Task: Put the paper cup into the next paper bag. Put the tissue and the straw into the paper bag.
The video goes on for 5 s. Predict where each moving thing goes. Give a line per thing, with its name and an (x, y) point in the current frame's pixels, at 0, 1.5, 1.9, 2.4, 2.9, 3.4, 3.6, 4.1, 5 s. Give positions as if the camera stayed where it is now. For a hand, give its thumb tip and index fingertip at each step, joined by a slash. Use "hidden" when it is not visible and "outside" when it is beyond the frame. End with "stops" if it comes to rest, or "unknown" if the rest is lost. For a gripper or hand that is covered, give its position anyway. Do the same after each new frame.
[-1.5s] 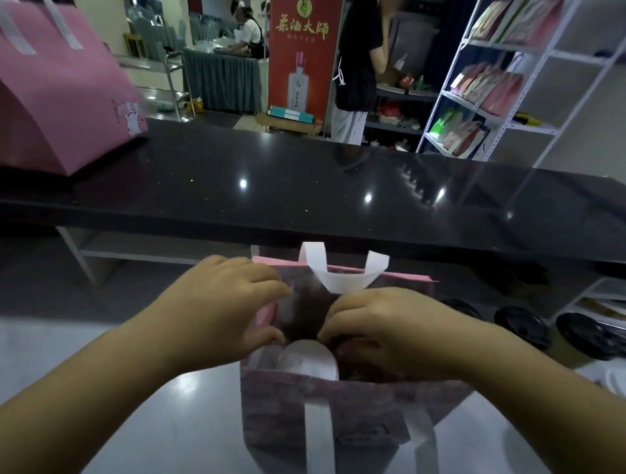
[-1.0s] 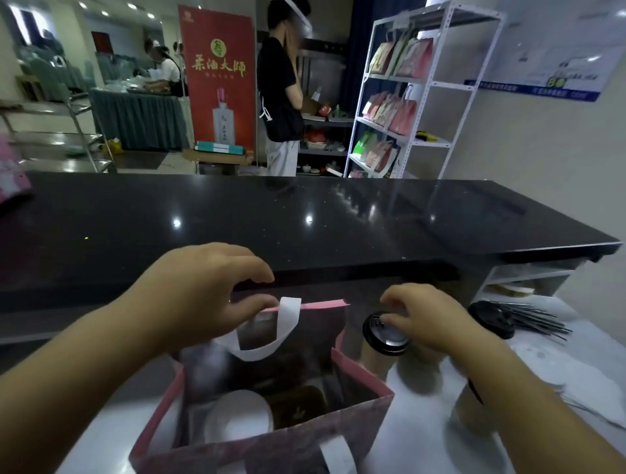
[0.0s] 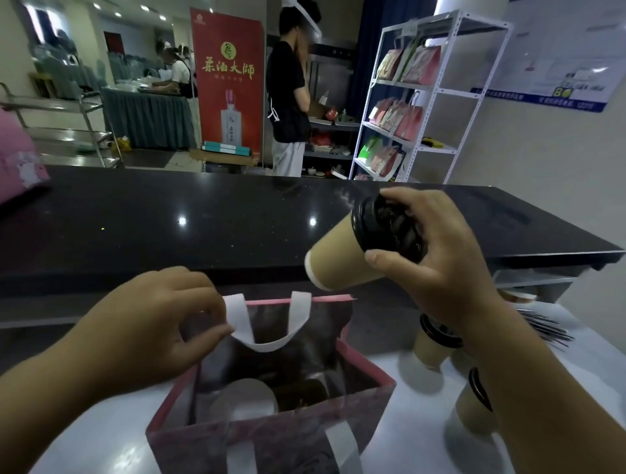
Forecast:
pink cat-print bag with white handles: (274, 401) (281, 416) (279, 416) (283, 405) (286, 385) (286, 385) (286, 385) hidden hidden
brown paper cup with black lid: (362, 246) (283, 401) (290, 412) (289, 398) (318, 408) hidden hidden hidden hidden
left hand: (232, 335)/(222, 333) (222, 438)/(234, 300) (222, 432)/(231, 300) (223, 422)/(237, 303) (303, 400)/(296, 343) outside/(598, 463) outside outside (603, 399)/(573, 372)
right hand: (370, 251)/(378, 192) (311, 409)/(259, 377) (311, 404)/(271, 381) (299, 390)/(264, 373) (400, 369)/(384, 335) outside/(612, 437) outside outside (603, 379)/(604, 372)

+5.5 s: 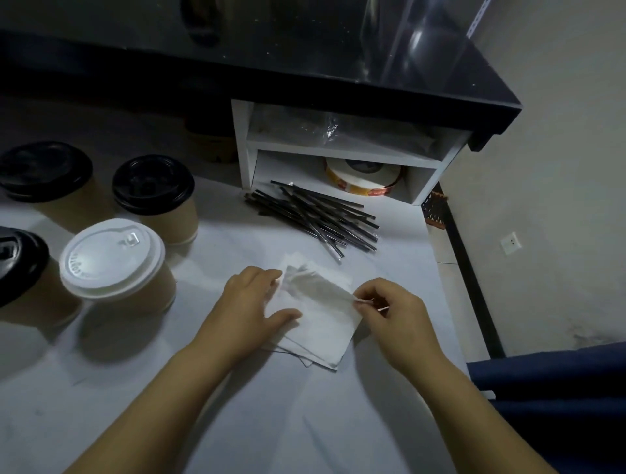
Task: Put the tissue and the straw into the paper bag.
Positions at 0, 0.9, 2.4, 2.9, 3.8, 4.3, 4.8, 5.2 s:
white tissue: (318, 313) (309, 304) (284, 288) (281, 292) (224, 262) outside hidden hidden
black wrapped straws: hidden hidden (310, 222) (320, 226) (283, 199) (74, 206) outside outside
left hand: (299, 312)/(283, 272) (284, 315)/(284, 296) (257, 271)/(257, 272) (251, 274)/(255, 272) (182, 259)/(196, 255) unknown
right hand: (356, 302)/(353, 304) (339, 309)/(335, 308) (329, 233)/(330, 237) (352, 239)/(342, 245) (325, 221)/(322, 208) (23, 263)/(18, 237) outside outside

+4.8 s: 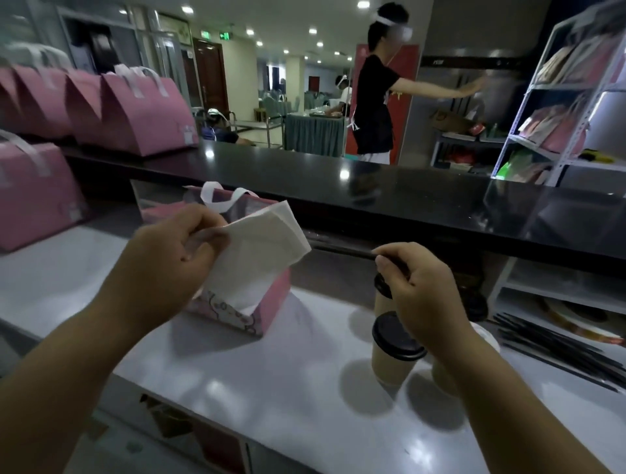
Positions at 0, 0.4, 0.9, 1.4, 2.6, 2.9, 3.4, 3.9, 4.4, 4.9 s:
white tissue: (254, 252) (185, 172) (199, 183) (194, 179) (221, 220) hidden hidden hidden hidden hidden
black wrapped straws: (342, 249) (254, 196) (260, 228) (266, 247) (266, 247) (266, 247) (266, 247) hidden hidden hidden
left hand: (221, 237)/(228, 235) (155, 159)/(156, 157) (183, 172)/(186, 170) (180, 166)/(179, 164) (194, 197)/(209, 185) (190, 195)/(203, 183) (147, 212)/(170, 189) (179, 227)/(190, 212) (187, 226)/(197, 215) (186, 224)/(193, 204)
right hand: (380, 257)/(372, 255) (278, 188)/(276, 188) (243, 208)/(237, 204) (205, 189)/(223, 173) (229, 206)/(235, 205) (215, 209)/(228, 209) (208, 233)/(254, 219) (240, 240)/(241, 229) (243, 240)/(242, 229) (258, 235)/(247, 218)

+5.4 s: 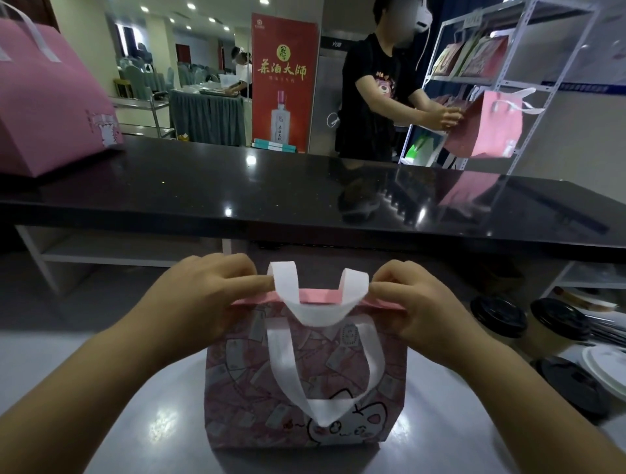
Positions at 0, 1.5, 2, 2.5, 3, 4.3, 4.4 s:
pink cat-print bag with white handles: (305, 366) (306, 366) (299, 367) (244, 337) (119, 210) (132, 131) (120, 124)
left hand: (247, 327)/(268, 294) (268, 303)/(273, 293) (220, 312)/(238, 301) (108, 290)/(125, 267) outside (68, 133)/(80, 109) (58, 125)/(62, 105)
right hand: (368, 319)/(358, 298) (367, 299)/(361, 299) (378, 298)/(372, 299) (338, 257)/(328, 249) (208, 84)/(209, 70) (159, 138)/(155, 115) (142, 132)/(149, 117)

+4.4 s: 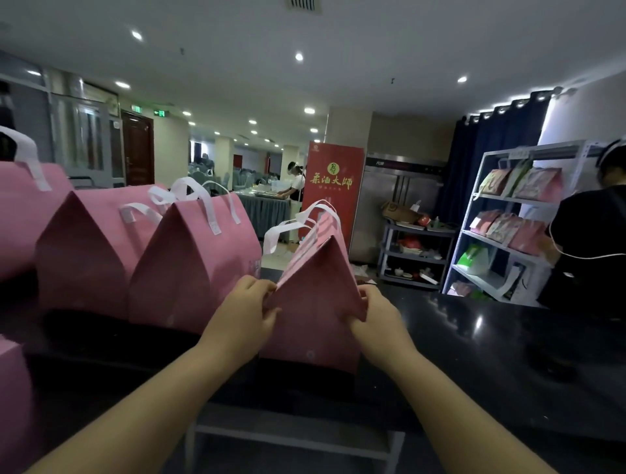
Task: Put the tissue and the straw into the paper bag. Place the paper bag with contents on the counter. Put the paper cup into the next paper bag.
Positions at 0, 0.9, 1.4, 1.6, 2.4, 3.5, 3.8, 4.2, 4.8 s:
pink cat-print bag with white handles: (315, 298) (289, 274) stops
pink cat-print bag with white handles: (15, 406) (15, 406) (15, 406) (15, 406) outside outside outside outside outside
left hand: (275, 307)/(278, 286) (179, 415)/(168, 402) outside outside outside outside outside outside outside
right hand: (343, 311)/(345, 293) (292, 341)/(297, 326) outside outside outside outside outside outside outside

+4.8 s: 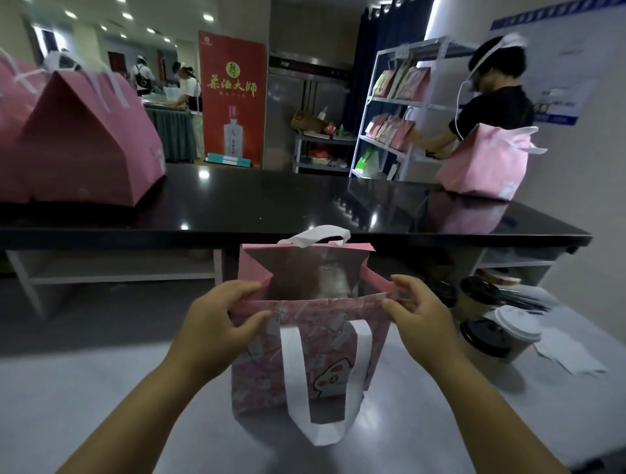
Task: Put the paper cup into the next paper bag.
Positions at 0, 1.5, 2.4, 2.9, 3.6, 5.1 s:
pink cat-print bag with white handles: (308, 337) (378, 307) (331, 330) (303, 333) (298, 319) (296, 325)
brown paper cup with black lid: (484, 347) (485, 349) (376, 232) (329, 279) (283, 302) (272, 309)
left hand: (270, 313)/(267, 281) (477, 311)/(444, 307) (282, 278)/(294, 258) (244, 290)/(252, 262) (236, 328)/(249, 236) (252, 268)/(249, 252)
right hand: (384, 299)/(386, 278) (471, 343)/(477, 325) (384, 224)/(368, 188) (328, 302)/(295, 258) (294, 324)/(261, 288) (340, 267)/(323, 256)

